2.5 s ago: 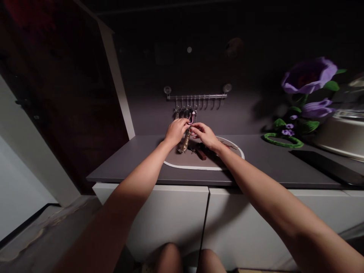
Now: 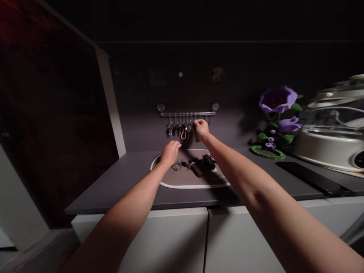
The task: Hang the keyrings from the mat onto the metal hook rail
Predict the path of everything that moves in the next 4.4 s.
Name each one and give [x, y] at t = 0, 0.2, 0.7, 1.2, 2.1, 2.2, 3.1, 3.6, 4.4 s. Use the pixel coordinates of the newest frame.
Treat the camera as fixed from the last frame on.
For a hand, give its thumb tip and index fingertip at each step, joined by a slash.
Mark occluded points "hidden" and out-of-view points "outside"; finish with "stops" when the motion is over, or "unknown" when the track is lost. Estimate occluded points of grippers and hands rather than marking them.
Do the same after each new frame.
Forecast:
keyring with long metal keys: [178, 165] [178, 165] [178, 165] [178, 165] [178, 165] [178, 165] [177, 163] [180, 157] [182, 154]
left hand: [179, 145]/[181, 148] [179, 145]/[180, 147] [178, 145]/[180, 147] [178, 146]/[180, 148] [181, 156]/[184, 156] [181, 157]/[184, 158] [181, 155]/[180, 157] [180, 149]/[178, 150] [180, 145]/[178, 145]
right hand: [194, 120]/[194, 122] [193, 120]/[193, 121] [195, 124]/[194, 125] [194, 127]/[195, 125] [187, 151]/[185, 150] [187, 155]/[185, 155] [187, 157]/[185, 158] [186, 154]/[183, 154] [183, 148]/[182, 149]

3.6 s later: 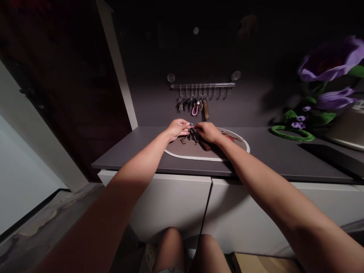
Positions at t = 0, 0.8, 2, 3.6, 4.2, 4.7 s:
keyring with long metal keys: [189, 132] [192, 128] [214, 112] [213, 106] [210, 107] [210, 107]
left hand: [190, 124]/[188, 125] [190, 119]/[188, 120] [196, 126]/[197, 128] [197, 129]/[198, 132] [203, 134]/[203, 134] [208, 139]/[203, 138]
right hand: [196, 130]/[193, 130] [193, 123]/[193, 124] [216, 100]/[217, 103] [214, 101]/[214, 100] [214, 116]/[213, 113] [218, 129]/[212, 127]

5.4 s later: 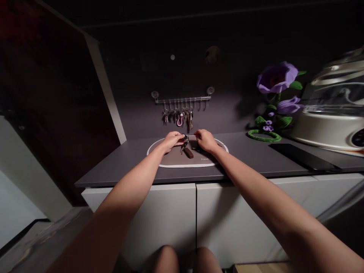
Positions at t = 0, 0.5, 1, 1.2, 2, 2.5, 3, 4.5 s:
keyring with brown leather fob: [188, 150] [186, 146] [187, 146] [187, 146] [197, 134] [198, 127] [198, 120] [197, 122]
left hand: [185, 136]/[183, 137] [181, 127]/[179, 129] [179, 125]/[180, 126] [180, 125]/[180, 126] [188, 131]/[187, 132] [188, 133]/[188, 137] [189, 135]/[189, 139] [190, 138]/[191, 140]
right hand: [198, 136]/[194, 136] [193, 133]/[190, 132] [190, 132]/[188, 133] [189, 133]/[187, 133] [197, 122]/[196, 124] [199, 111]/[198, 112] [200, 105]/[199, 106] [199, 114]/[199, 113]

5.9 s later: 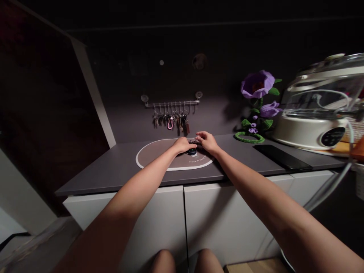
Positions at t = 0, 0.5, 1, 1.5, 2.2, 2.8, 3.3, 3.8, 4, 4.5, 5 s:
black car key with red tag: [192, 149] [186, 145] [184, 140] [185, 135] [188, 135] [195, 143] [190, 144] [188, 140] [189, 138] [192, 120] [191, 119]
left hand: [197, 146]/[188, 149] [190, 145]/[187, 144] [185, 136]/[184, 134] [182, 129]/[181, 126] [185, 133]/[183, 128] [192, 135]/[191, 132] [191, 132]/[190, 132] [188, 128]/[188, 128] [187, 125]/[187, 126] [183, 127]/[184, 131] [182, 128]/[183, 132]
right hand: [197, 137]/[195, 134] [195, 138]/[194, 135] [194, 137]/[193, 134] [191, 136]/[190, 134] [194, 133]/[197, 131] [196, 131]/[196, 131] [194, 131]/[193, 131] [192, 130]/[192, 130] [191, 123]/[192, 126] [193, 105]/[196, 112] [193, 108]/[194, 112]

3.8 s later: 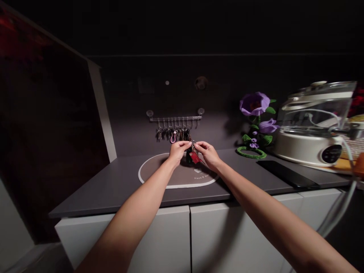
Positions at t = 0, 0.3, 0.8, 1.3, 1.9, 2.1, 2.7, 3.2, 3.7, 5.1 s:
black car key with red tag: [192, 155] [193, 153] [195, 135] stops
small red keyring: hidden hidden [198, 158] [198, 158] [198, 158] [198, 158] [198, 158] [198, 158] [197, 158] [200, 150]
left hand: [192, 143]/[191, 143] [190, 141]/[190, 141] [187, 142]/[187, 146] [186, 143]/[186, 147] [187, 146]/[187, 149] [188, 148]/[189, 151] [190, 154]/[191, 155] [194, 155]/[192, 157] [193, 155]/[193, 157] [198, 146]/[198, 145]
right hand: [196, 145]/[195, 145] [195, 139]/[195, 141] [196, 121]/[199, 128] [195, 123]/[195, 127] [196, 128]/[196, 129] [197, 130]/[197, 129] [201, 148]/[202, 146] [201, 156]/[201, 158] [202, 155]/[200, 157] [200, 146]/[200, 147]

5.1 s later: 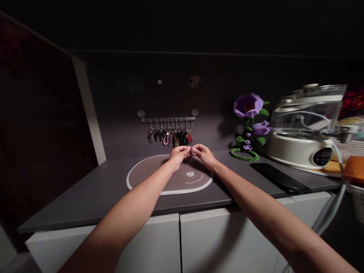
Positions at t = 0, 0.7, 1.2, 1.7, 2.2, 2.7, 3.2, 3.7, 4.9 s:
keyring with brown leather fob: [181, 140] [181, 140] [181, 140] [181, 140] [181, 140] [181, 140] [181, 140] [181, 140] [173, 121]
black car key with red tag: [187, 138] [187, 138] [187, 138] [187, 138] [187, 138] [187, 138] [187, 138] [186, 136] [180, 119]
small red keyring: [191, 153] [193, 132] [194, 131] [190, 134] [190, 134] [190, 134] [190, 134] [188, 132] hidden
keyring with pink loop: [166, 139] [166, 139] [166, 139] [166, 139] [166, 139] [166, 139] [166, 139] [166, 139] [169, 118]
left hand: [190, 148]/[191, 147] [181, 145]/[184, 145] [181, 145]/[183, 145] [181, 145]/[180, 143] [171, 154]/[158, 129] [157, 177]/[145, 146] [158, 139]/[149, 132] [157, 124]/[163, 129] [164, 112]/[170, 110]
right hand: [193, 148]/[193, 150] [196, 125]/[198, 126] [194, 127]/[194, 127] [196, 132]/[196, 131] [182, 146]/[195, 125] [175, 172]/[184, 143] [190, 131]/[197, 128] [190, 125]/[187, 128] unknown

